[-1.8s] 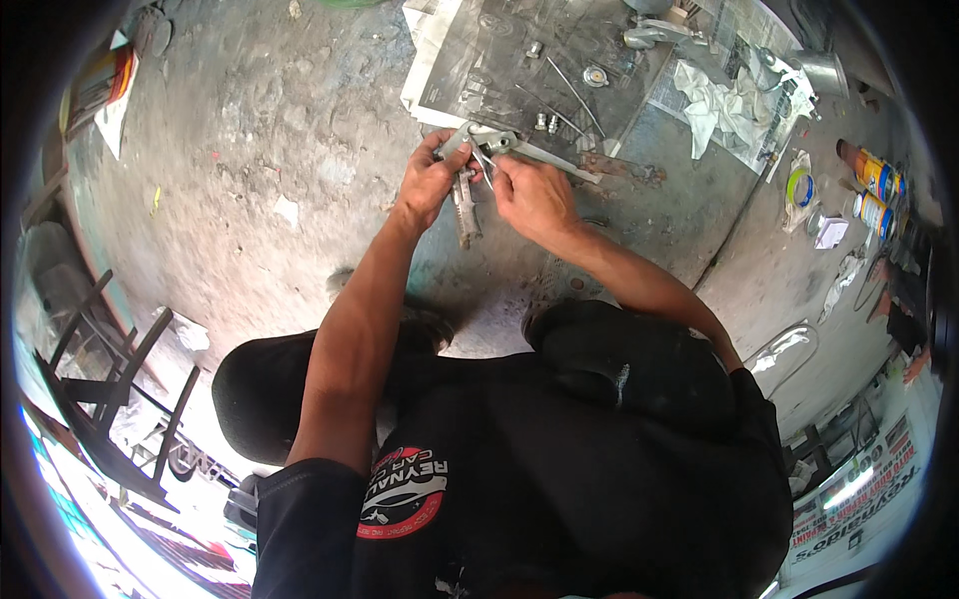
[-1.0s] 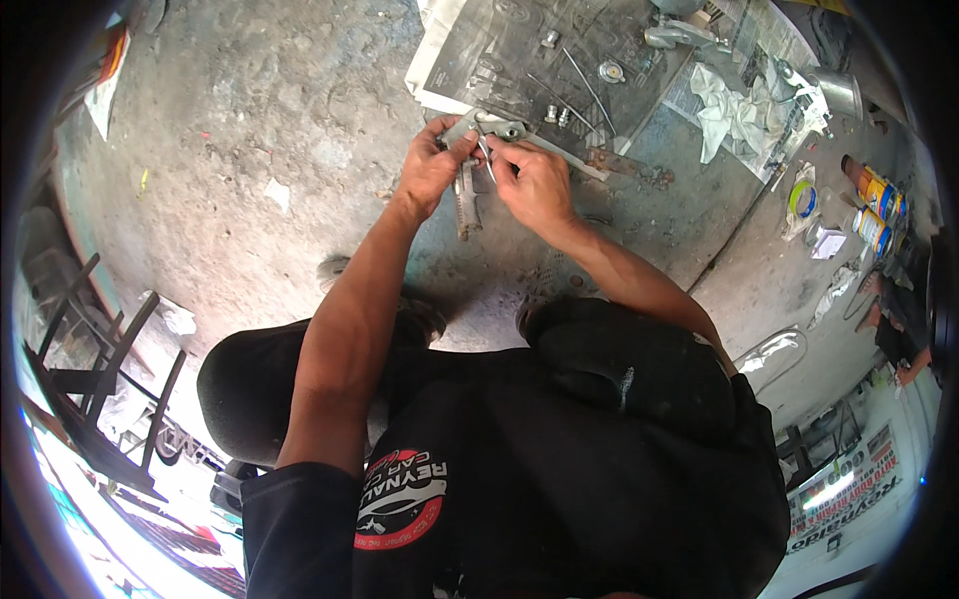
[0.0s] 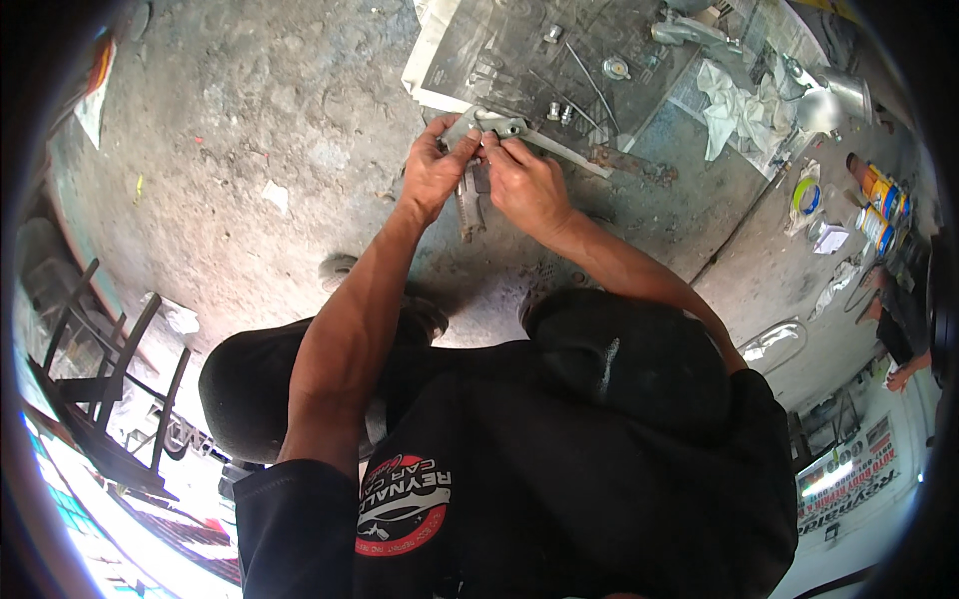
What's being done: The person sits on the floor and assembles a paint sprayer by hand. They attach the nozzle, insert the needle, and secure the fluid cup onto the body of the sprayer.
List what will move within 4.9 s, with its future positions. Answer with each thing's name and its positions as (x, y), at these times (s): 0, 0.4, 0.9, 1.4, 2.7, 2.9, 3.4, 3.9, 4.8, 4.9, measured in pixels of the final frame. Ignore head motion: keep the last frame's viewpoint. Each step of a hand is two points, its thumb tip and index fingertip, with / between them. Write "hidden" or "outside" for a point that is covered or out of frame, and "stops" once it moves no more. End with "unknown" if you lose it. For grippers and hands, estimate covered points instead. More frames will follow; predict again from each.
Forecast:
silver spray gun body without cup: (469, 141) (468, 140) (500, 109) (589, 140) (627, 134) (629, 137) (585, 210) (583, 212) (567, 204) (564, 205)
green-handled screwdriver: (484, 141) (483, 143) (719, 141) (749, 155) stops
left hand: (478, 133)/(472, 122) (470, 135)/(468, 123) (482, 91)/(494, 75) (592, 186)/(574, 142) (520, 115)/(540, 129) (527, 121)/(530, 110) (550, 215)/(589, 180) (549, 212)/(587, 185) (539, 201)/(567, 174) (537, 202)/(566, 173)
right hand: (494, 164)/(487, 138) (501, 164)/(492, 137) (713, 130)/(730, 122) (548, 232)/(564, 134) (638, 156)/(581, 174) (630, 162)/(582, 174) (560, 228)/(582, 183) (558, 226)/(591, 173) (543, 241)/(566, 189) (540, 240)/(563, 188)

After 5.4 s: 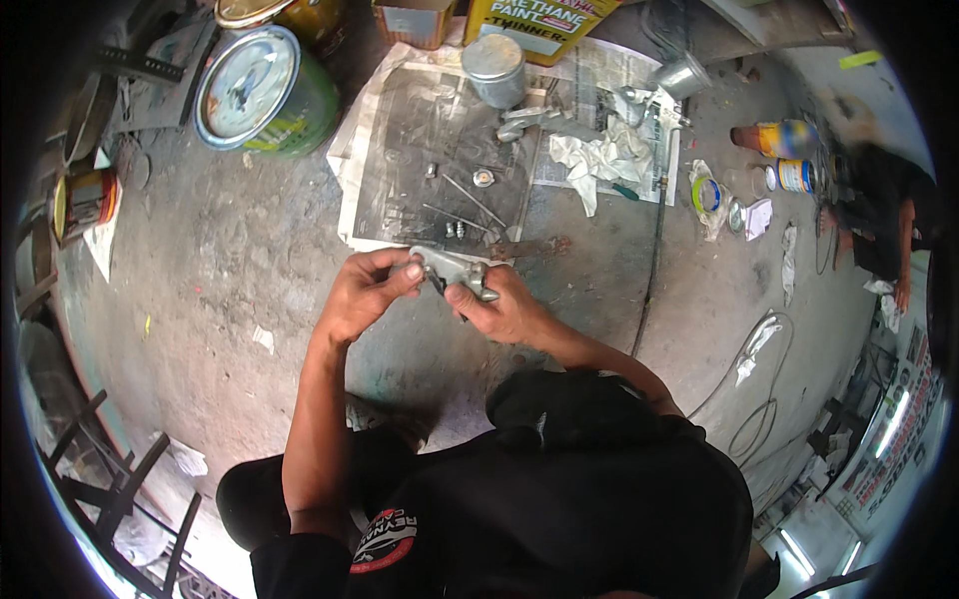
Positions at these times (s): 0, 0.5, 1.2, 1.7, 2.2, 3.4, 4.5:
silver spray gun body without cup: (450, 271) (444, 264) (452, 270) (459, 241) (393, 268) (383, 277) outside
long thin metal needle: (474, 201) (474, 201) (474, 201) (474, 201) (474, 201) (492, 173) (540, 233)
left hand: (415, 272)/(422, 262) (415, 259)/(421, 248) (389, 240)/(415, 224) (396, 238)/(422, 240) (411, 265)/(413, 254) (325, 227)/(397, 234) outside
right hand: (444, 293)/(443, 285) (440, 292)/(433, 281) (450, 291)/(445, 273) (451, 279)/(454, 243) (442, 289)/(435, 259) (491, 220)/(486, 198) (517, 227)/(529, 185)

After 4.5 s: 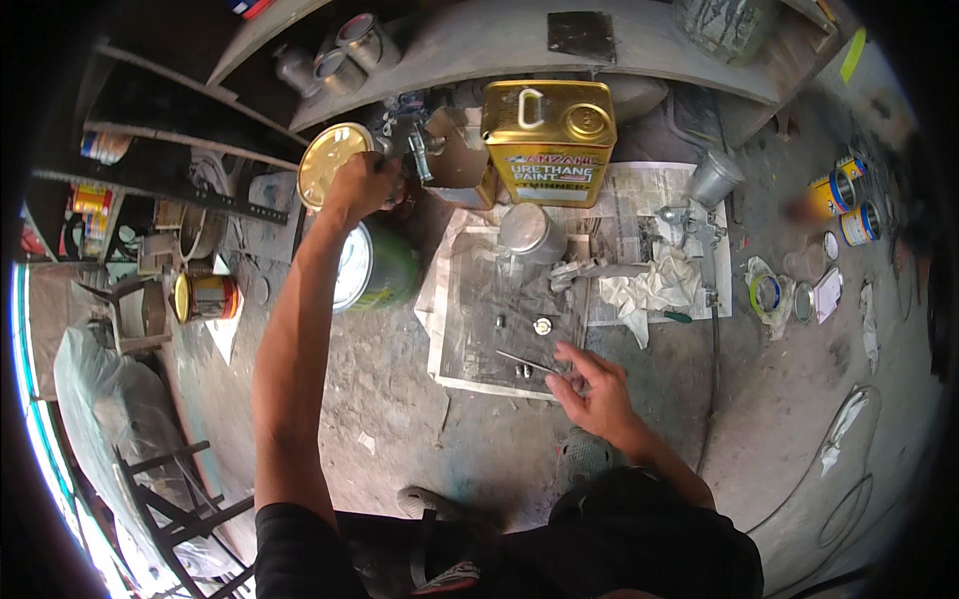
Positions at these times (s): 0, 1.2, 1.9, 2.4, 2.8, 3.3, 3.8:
silver spray gun body without cup: (399, 183) hidden hidden hidden (418, 150) (407, 139) (443, 332)
long thin metal needle: (575, 382) (603, 382) (630, 393) (608, 385) (547, 364) (551, 299) (467, 343)
left hand: (397, 162)/(398, 176) (468, 149)/(468, 143) (456, 119)/(453, 122) (456, 158)/(454, 154) (426, 163)/(406, 159) (404, 160)/(416, 165) (459, 351)/(472, 358)
right hand: (550, 382)/(562, 345) (605, 388)/(606, 371) (612, 393)/(612, 387) (607, 402)/(606, 397) (597, 393)/(590, 381) (581, 331)/(581, 319) (507, 358)/(499, 346)

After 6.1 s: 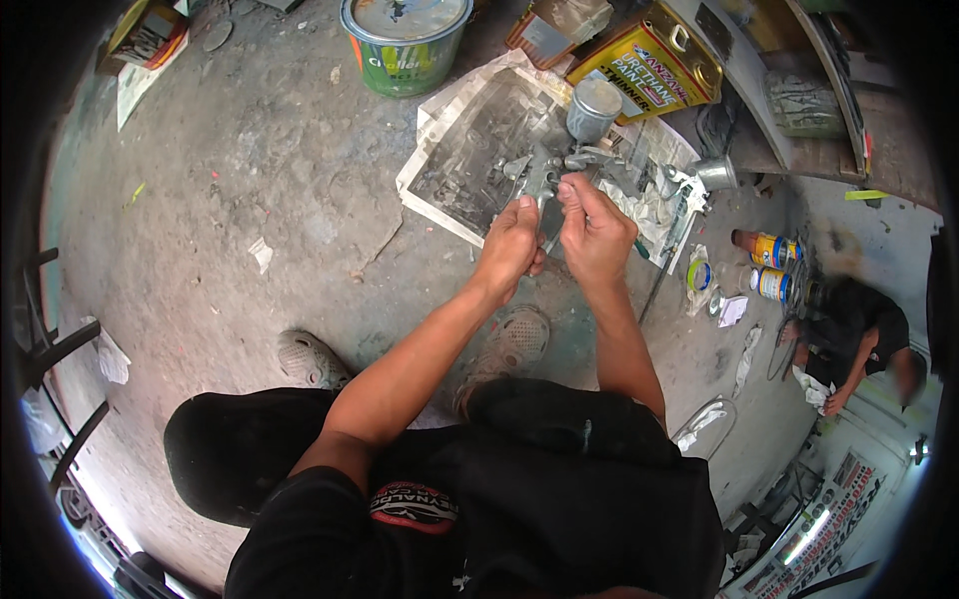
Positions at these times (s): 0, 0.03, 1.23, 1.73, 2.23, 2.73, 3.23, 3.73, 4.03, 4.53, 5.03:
long thin metal needle: (556, 183) (557, 183) (571, 198) (567, 202) (571, 208) (568, 204) stops
left hand: (529, 196)/(545, 218) (530, 196)/(545, 218) (545, 218)/(545, 214) (540, 216)/(536, 210) (541, 217)/(528, 210) (539, 217)/(523, 206) (537, 218)/(525, 211) (536, 220)/(523, 213) (536, 219)/(523, 213) (530, 216)/(528, 218) (536, 223)/(530, 217)
right hand: (567, 188)/(570, 176) (567, 188)/(569, 176) (578, 202)/(575, 198) (578, 202)/(571, 202) (578, 209)/(578, 201) (570, 207)/(570, 199) stops

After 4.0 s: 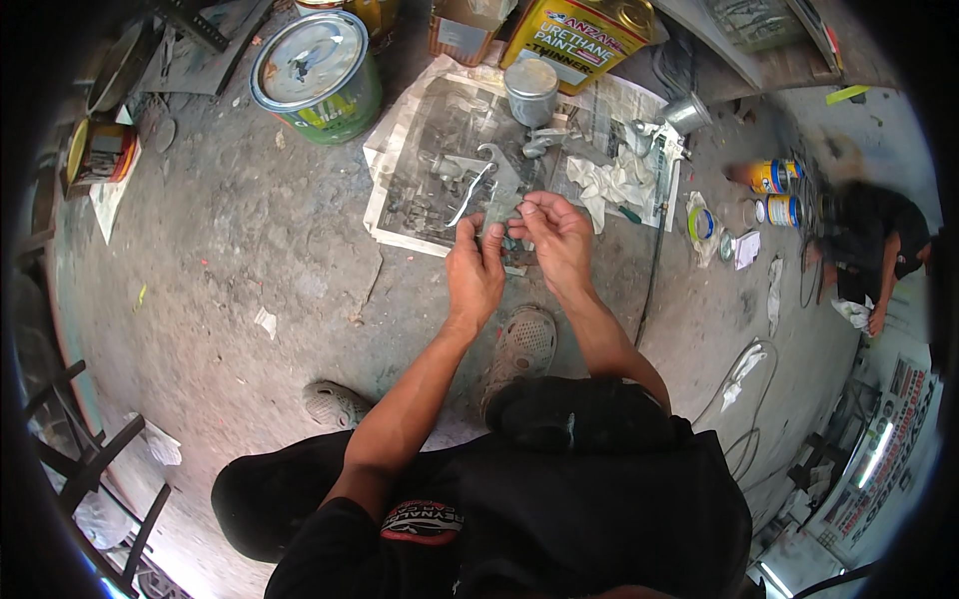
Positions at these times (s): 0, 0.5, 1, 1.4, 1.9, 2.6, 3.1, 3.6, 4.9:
silver spray gun body without cup: (502, 184) (484, 182) (497, 184) (502, 186) (507, 195) (493, 211) (475, 244) (472, 235) (477, 232)
long thin metal needle: (521, 201) (514, 196) (521, 197) (523, 200) (527, 211) (515, 223) (496, 254) (494, 246) (501, 239)
left hand: (498, 225)/(487, 221) (491, 223)/(493, 224) (500, 229)/(495, 223) (504, 230)/(493, 221) (500, 233)/(484, 223) (489, 247)/(476, 240) (476, 277)/(466, 277) (475, 268)/(464, 270) (479, 265)/(466, 263)
right hand: (525, 204)/(523, 197) (522, 205)/(522, 191) (522, 205)/(523, 197) (526, 206)/(524, 203) (537, 211)/(532, 206) (516, 225)/(510, 222) (495, 257)/(490, 257) (493, 249)/(488, 249) (496, 243)/(494, 239)

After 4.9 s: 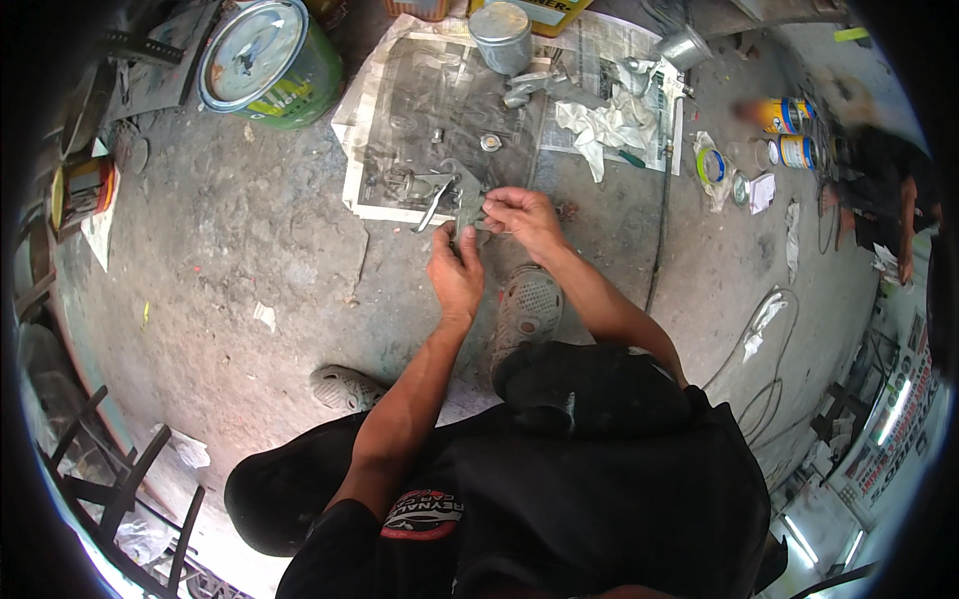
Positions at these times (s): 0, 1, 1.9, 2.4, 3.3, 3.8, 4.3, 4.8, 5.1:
silver spray gun body without cup: (465, 193) (466, 185) (465, 187) (437, 179) (455, 163) (480, 168) (471, 170) (460, 169) (461, 170)
long thin metal needle: (485, 199) (482, 194) (485, 196) (507, 189) (517, 209) stops
silver spray gun with fluid cup: (524, 72) (524, 72) (524, 72) (524, 72) (542, 97) (532, 126) (533, 132) stops
left hand: (469, 229)/(457, 228) (470, 223)/(459, 222) (472, 218)/(468, 225) (451, 209)/(450, 213) (467, 207)/(466, 200) (494, 218)/(487, 196) (490, 218)/(483, 199) (478, 215)/(472, 198) (478, 215)/(472, 198)
right hand: (486, 203)/(484, 199) (487, 199)/(485, 197) (493, 196)/(490, 196) (551, 191)/(550, 190) (556, 110)/(554, 108) (549, 146)/(538, 146) (550, 155)/(538, 152) (557, 154)/(548, 154) (559, 153)/(547, 154)

